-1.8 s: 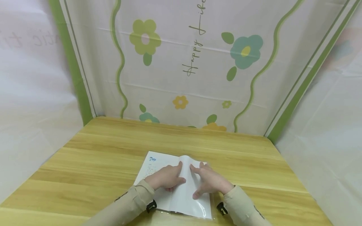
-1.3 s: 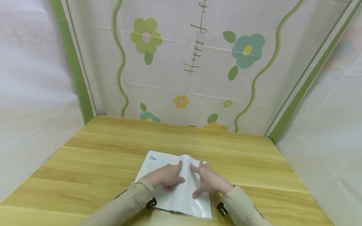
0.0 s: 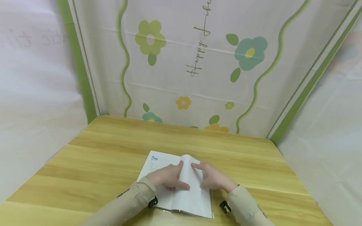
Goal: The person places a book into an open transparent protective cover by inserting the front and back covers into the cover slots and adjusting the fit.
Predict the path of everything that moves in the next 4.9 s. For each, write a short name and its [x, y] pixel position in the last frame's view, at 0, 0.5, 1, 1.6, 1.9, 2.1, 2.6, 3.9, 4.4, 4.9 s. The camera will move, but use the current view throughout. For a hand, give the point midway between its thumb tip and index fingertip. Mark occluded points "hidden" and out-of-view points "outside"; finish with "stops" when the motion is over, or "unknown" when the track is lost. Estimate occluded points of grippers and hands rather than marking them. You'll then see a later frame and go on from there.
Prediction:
right hand: [198, 177] [202, 172] [211, 162] [212, 163] [212, 171] [211, 172] [210, 169] stops

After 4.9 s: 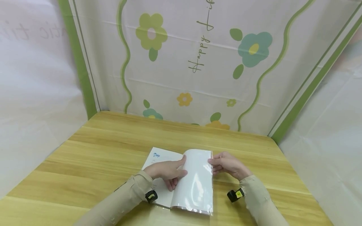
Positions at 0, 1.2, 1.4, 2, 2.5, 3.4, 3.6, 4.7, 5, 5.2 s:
left hand: [186, 167] [185, 173] [184, 176] [185, 177] [188, 171] [187, 173] [189, 174] [194, 163] [200, 169] [196, 174]
right hand: [210, 166] [211, 167] [210, 166] [211, 165] [210, 166] [216, 172] [217, 169] [208, 166] [203, 167] [200, 168]

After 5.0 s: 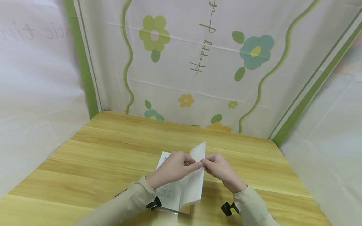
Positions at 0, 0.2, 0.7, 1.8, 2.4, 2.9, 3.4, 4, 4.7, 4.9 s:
yellow paperback book: [182, 181] [180, 181] [177, 182] [175, 183] stops
transparent plastic book cover: [184, 181] [183, 181] [180, 181] [178, 183] [177, 182] stops
left hand: [200, 170] [196, 176] [189, 178] [177, 173] [174, 172] [162, 173] [156, 176] [157, 181] stops
right hand: [203, 168] [201, 169] [198, 170] [198, 181] [194, 189] stops

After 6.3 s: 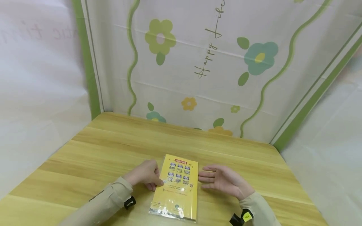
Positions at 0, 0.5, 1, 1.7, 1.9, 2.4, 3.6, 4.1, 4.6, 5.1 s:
yellow paperback book: [176, 186] [177, 186] [177, 185] [178, 186] [178, 186] [179, 189] [184, 187] [185, 184] [187, 179] [187, 178]
transparent plastic book cover: [176, 186] [177, 186] [177, 185] [178, 186] [178, 186] [179, 189] [184, 187] [185, 184] [187, 179] [187, 178]
left hand: [159, 185] [159, 185] [159, 185] [160, 186] [160, 186] [162, 188] [165, 186] [168, 182] [174, 178] [177, 173]
right hand: [206, 170] [205, 169] [204, 169] [198, 171] [197, 173] [195, 177] [198, 176] [199, 174] [201, 170] [202, 169]

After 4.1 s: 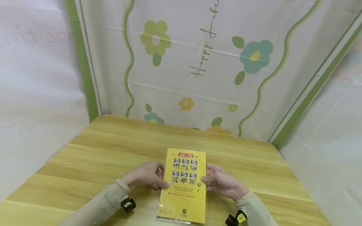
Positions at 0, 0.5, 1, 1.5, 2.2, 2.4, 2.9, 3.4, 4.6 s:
yellow paperback book: [183, 184] [185, 179] [185, 178] [185, 178] [186, 177] [186, 177] [185, 174] [182, 176] [181, 165]
transparent plastic book cover: [183, 184] [185, 179] [185, 178] [185, 178] [186, 177] [186, 177] [185, 174] [182, 176] [181, 165]
left hand: [166, 182] [173, 178] [175, 173] [176, 171] [177, 170] [177, 170] [175, 168] [172, 167] [173, 155]
right hand: [197, 173] [200, 169] [200, 168] [200, 167] [201, 163] [202, 163] [202, 163] [199, 167] [194, 159]

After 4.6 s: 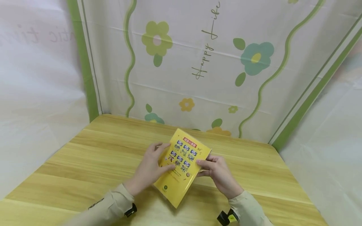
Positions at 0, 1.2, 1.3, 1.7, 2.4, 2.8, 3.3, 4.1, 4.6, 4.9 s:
yellow paperback book: [181, 166] [179, 155] [179, 155] [177, 156] [178, 156] [179, 149] stops
transparent plastic book cover: [181, 166] [179, 155] [179, 155] [177, 156] [178, 156] [179, 149] stops
left hand: [173, 156] [180, 170] [178, 169] [174, 166] [172, 165] [171, 158] [177, 157] stops
right hand: [194, 160] [190, 155] [190, 155] [189, 156] [190, 154] [185, 152] [187, 150] stops

